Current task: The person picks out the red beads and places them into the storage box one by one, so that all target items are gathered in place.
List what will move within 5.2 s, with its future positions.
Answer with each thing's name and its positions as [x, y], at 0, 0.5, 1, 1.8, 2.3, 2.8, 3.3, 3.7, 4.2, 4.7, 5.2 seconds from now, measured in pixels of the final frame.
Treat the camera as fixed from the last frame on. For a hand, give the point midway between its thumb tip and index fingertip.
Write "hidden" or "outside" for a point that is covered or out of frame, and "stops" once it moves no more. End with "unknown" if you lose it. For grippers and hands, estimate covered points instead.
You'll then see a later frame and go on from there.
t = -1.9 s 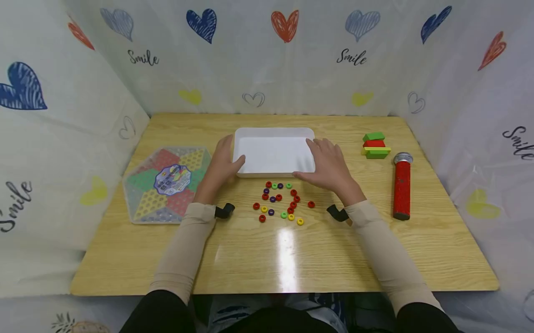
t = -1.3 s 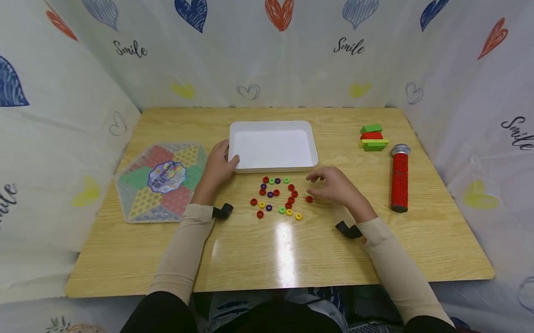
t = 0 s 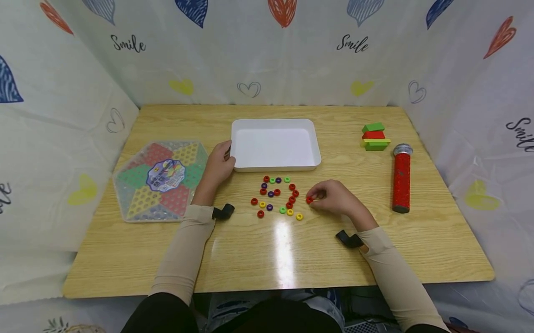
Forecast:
red bead: [309, 200] [309, 184] [300, 153] [291, 143] stops
red bead: [295, 193] [295, 193] [295, 193] [295, 193] [295, 193] [295, 193] [295, 193] [295, 193] [292, 195] [290, 181] [291, 165]
right hand: [308, 203] [309, 188] [298, 155] [290, 145] [290, 146] [293, 150] [298, 176] [294, 194] [292, 198] [289, 185] [290, 167]

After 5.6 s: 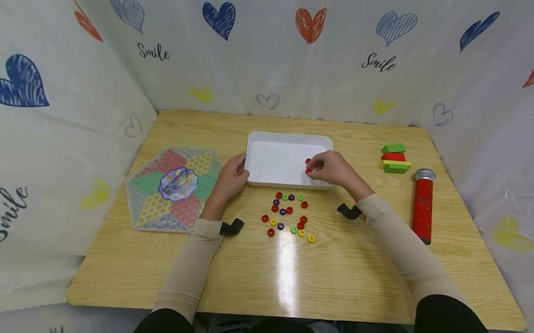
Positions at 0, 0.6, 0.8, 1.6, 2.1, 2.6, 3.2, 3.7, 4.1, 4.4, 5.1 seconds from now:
red bead: [304, 204] [304, 204] [304, 204] [304, 204] [304, 204] [304, 204] [303, 201] [301, 185] [300, 170] [298, 165] [294, 162]
right hand: [307, 174] [305, 174] [305, 174] [309, 188] [304, 204] [301, 208] [300, 205] [300, 188] [297, 172] [295, 166] [291, 164]

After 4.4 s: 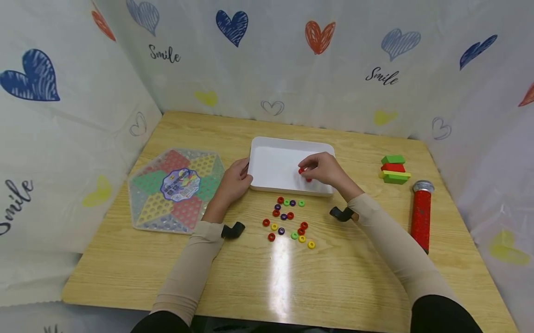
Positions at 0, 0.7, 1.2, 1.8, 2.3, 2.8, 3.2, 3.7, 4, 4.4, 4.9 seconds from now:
right hand: [299, 172] [294, 170] [294, 171] [296, 169] [295, 178] [301, 196] [305, 212] [305, 222] [304, 228] [303, 229] [303, 219]

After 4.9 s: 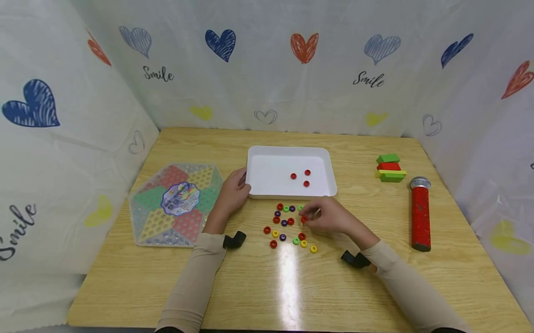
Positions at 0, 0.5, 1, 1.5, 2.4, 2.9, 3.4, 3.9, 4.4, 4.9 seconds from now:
red bead: [304, 219] [304, 202] [304, 179] [298, 168] [293, 165] stops
right hand: [301, 223] [303, 204] [301, 181] [296, 169] [290, 166] [290, 169] [292, 165] [292, 170] [291, 187] [290, 210]

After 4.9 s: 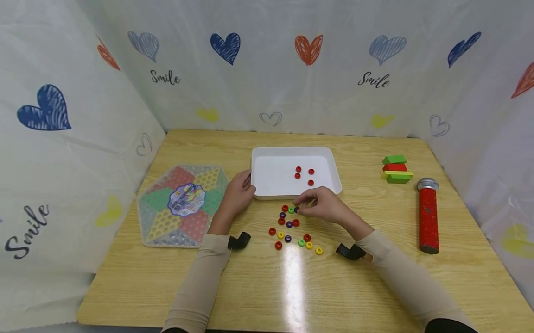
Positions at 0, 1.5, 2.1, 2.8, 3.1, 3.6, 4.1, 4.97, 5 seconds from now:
red bead: [295, 223] [292, 207] [286, 185] [284, 179] [284, 180] stops
right hand: [295, 210] [289, 210] [283, 187] [282, 181] [281, 182] [282, 185] [283, 183] [292, 190] [292, 191]

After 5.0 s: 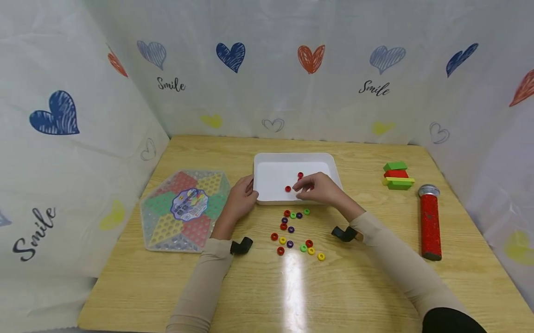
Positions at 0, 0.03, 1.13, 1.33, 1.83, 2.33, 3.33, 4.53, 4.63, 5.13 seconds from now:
red bead: [310, 243] [310, 243] [310, 243] [310, 243] [309, 241] [307, 232] [303, 195] [299, 190] stops
right hand: [294, 195] [295, 196] [304, 236] [305, 242] [305, 246] [303, 238] [299, 197] [295, 193] stops

